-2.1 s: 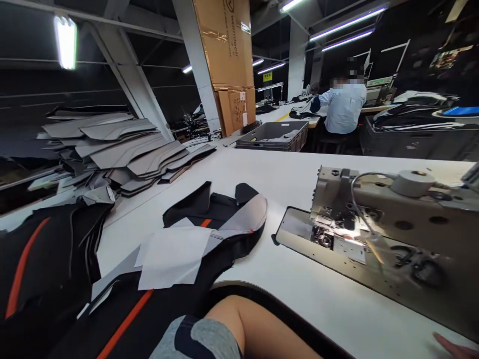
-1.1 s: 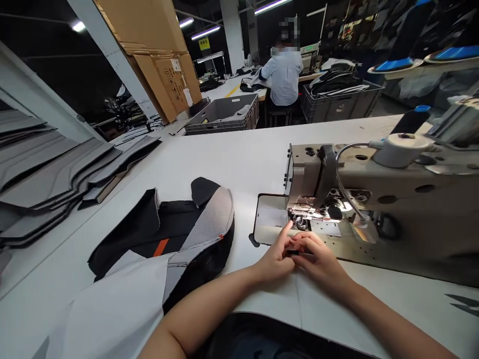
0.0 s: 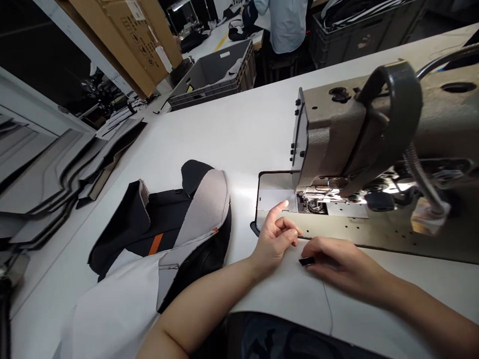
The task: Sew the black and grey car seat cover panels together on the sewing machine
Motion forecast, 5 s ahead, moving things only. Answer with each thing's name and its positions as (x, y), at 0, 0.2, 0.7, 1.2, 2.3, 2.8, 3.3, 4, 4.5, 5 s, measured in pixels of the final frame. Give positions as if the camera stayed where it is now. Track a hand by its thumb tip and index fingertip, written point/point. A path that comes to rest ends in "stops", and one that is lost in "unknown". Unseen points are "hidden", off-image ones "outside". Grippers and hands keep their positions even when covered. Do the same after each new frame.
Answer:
small black thread bobbin: (307, 261) (306, 261) (314, 231) (303, 227) (315, 219) (315, 209) (315, 205) hidden hidden hidden
left hand: (298, 230)/(287, 203) (300, 231)/(288, 202) (315, 242)/(311, 227) (307, 230)/(304, 228) (320, 221)/(316, 223) (311, 219)/(311, 207) (301, 221)/(311, 204) (304, 221)/(307, 216) unknown
right hand: (309, 265)/(306, 261) (309, 265)/(307, 261) (316, 237)/(318, 234) (318, 236)/(315, 235) (330, 222)/(325, 223) (323, 204)/(322, 208) (324, 210)/(324, 203) (322, 221)/(324, 204) unknown

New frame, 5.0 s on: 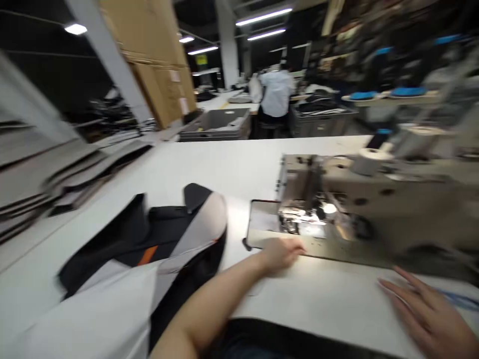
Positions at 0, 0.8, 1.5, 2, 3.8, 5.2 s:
blue-handled thread snips: (458, 299) (350, 269) (301, 235) (301, 237) (316, 235) (287, 245)
left hand: (299, 251)/(303, 251) (278, 229)/(273, 234) (281, 230)/(276, 235) (275, 219)/(272, 225) stops
right hand: (410, 307)/(396, 289) (353, 277)/(353, 273) (311, 240)/(307, 235) (313, 244)/(309, 240) (322, 237)/(315, 233) (290, 240)/(283, 242)

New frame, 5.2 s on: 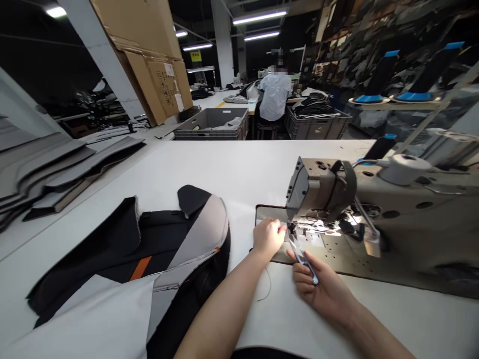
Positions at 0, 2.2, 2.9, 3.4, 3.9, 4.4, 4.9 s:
black and grey seat cover with orange stripe: (133, 285) (156, 305) (184, 281) (178, 294) (175, 303) (184, 282) (191, 271)
blue-handled thread snips: (302, 260) (355, 286) (297, 253) (295, 254) (293, 255) (291, 256) (424, 280)
left hand: (283, 226)/(279, 233) (229, 246)/(226, 230) (277, 266)/(270, 263) (276, 281)/(271, 270) (277, 259)/(272, 263) (287, 269)/(283, 272) (272, 244)/(275, 229)
right hand: (303, 253)/(295, 256) (348, 290)/(341, 280) (297, 258)/(292, 253) unknown

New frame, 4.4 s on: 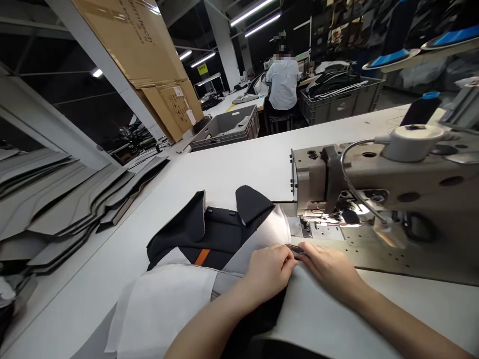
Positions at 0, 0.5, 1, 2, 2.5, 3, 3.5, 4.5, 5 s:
black and grey seat cover with orange stripe: (202, 276) (210, 266) (213, 269) (229, 271) (232, 274) (237, 268) (240, 263) stops
blue-handled thread snips: (297, 250) (476, 274) hidden hidden hidden hidden hidden hidden hidden
left hand: (296, 264)/(292, 267) (280, 240)/(284, 225) (291, 240)/(290, 229) (309, 239)/(306, 233) (313, 246)/(308, 243) (319, 254)/(312, 236) (293, 263)/(300, 253) (310, 268)/(312, 240) (311, 264)/(313, 237)
right hand: (303, 255)/(305, 255) (376, 243)/(372, 229) (350, 231)/(347, 228) (323, 285)/(310, 278) (328, 294)/(311, 288) (329, 290)/(313, 286) (308, 305)/(295, 289) (330, 297)/(309, 286) (326, 296)/(308, 283)

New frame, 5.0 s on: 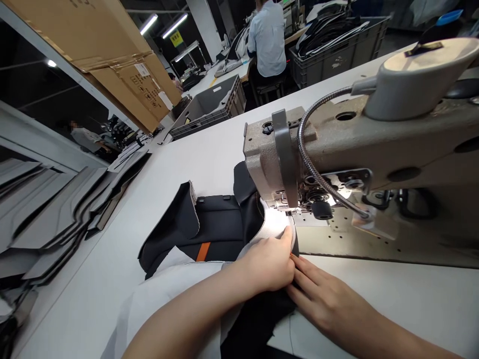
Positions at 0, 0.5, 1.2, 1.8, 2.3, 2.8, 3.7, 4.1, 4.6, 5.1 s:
black and grey seat cover with orange stripe: (208, 271) (206, 269) (219, 271) (210, 271) (204, 272) (201, 267) (205, 276) (208, 272) (208, 270) (209, 267)
left hand: (285, 261)/(290, 227) (262, 208)/(259, 212) (283, 194)/(287, 184) (270, 184)/(266, 190) (272, 190)/(272, 191) unknown
right hand: (300, 294)/(282, 281) (298, 296)/(280, 285) (296, 262)/(279, 248) (295, 260)/(278, 248) (295, 260)/(278, 248) (303, 261)/(277, 245) (297, 291)/(279, 278) (297, 287)/(279, 270) (297, 287)/(277, 268) (297, 280)/(278, 264)

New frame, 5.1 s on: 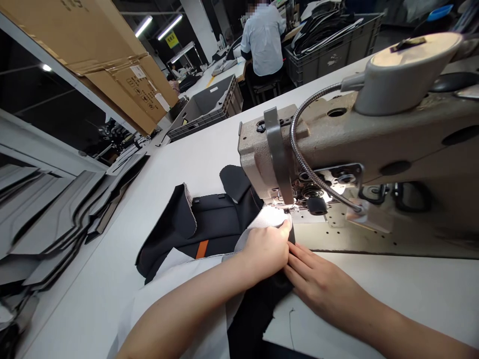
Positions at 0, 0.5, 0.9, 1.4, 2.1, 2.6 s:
black and grey seat cover with orange stripe: (209, 267) (210, 263) (210, 264) (210, 261) (217, 254) (214, 261)
left hand: (279, 244)/(288, 220) (275, 235)/(282, 221) (278, 249)/(281, 239) (278, 240)/(287, 225) (281, 225)/(291, 221) (243, 256)/(242, 256)
right hand: (296, 277)/(277, 262) (296, 270)/(276, 255) (291, 279)/(277, 260) (297, 270)/(279, 251) (294, 254)/(277, 236) (296, 259)/(274, 243)

